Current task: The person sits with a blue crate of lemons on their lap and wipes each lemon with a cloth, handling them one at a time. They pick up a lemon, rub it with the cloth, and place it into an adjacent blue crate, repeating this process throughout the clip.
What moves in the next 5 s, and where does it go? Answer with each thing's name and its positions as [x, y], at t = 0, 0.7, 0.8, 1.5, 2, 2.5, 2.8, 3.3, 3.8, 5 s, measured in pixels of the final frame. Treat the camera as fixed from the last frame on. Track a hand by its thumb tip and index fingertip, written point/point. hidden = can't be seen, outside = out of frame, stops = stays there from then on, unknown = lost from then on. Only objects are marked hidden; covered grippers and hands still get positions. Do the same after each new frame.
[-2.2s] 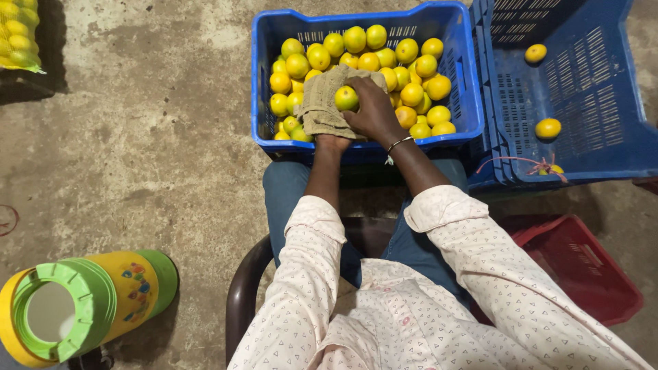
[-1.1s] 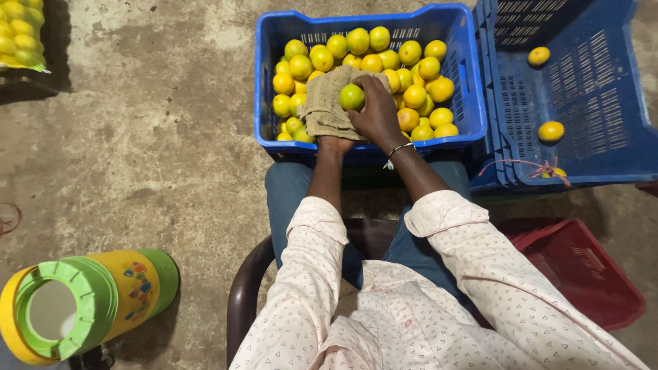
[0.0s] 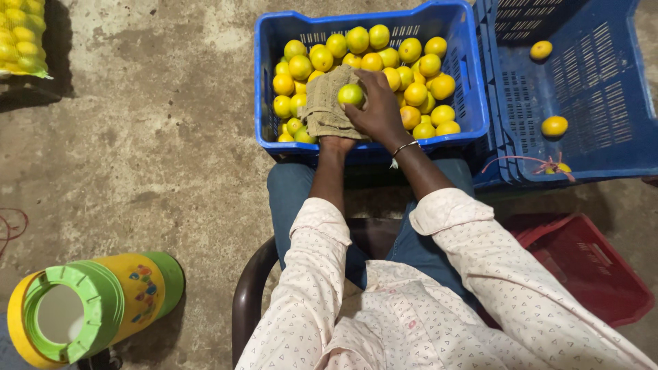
right hand: [345, 109]/[354, 78] [341, 114]/[350, 90] [345, 112]/[351, 83] [344, 117]/[345, 86] [346, 115]/[352, 84] [345, 117]/[352, 87] [344, 116]/[352, 84] [345, 117]/[349, 87] [338, 121]/[350, 99] [341, 117]/[347, 92]

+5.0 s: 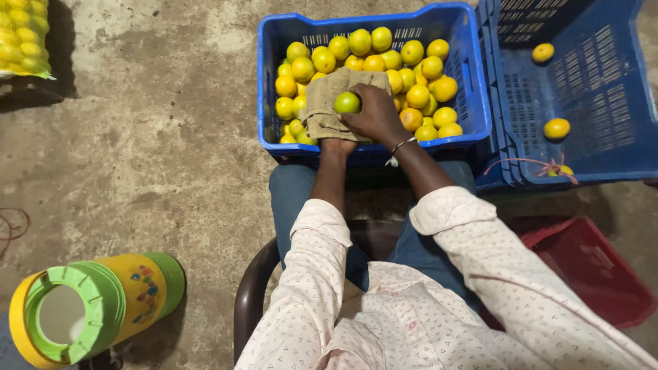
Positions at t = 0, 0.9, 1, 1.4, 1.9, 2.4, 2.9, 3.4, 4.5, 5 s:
right hand: [341, 119]/[347, 93] [343, 111]/[356, 87] [344, 109]/[354, 84] [344, 105]/[356, 84] [344, 115]/[352, 87] [341, 117]/[348, 91] [344, 124]/[350, 96] stops

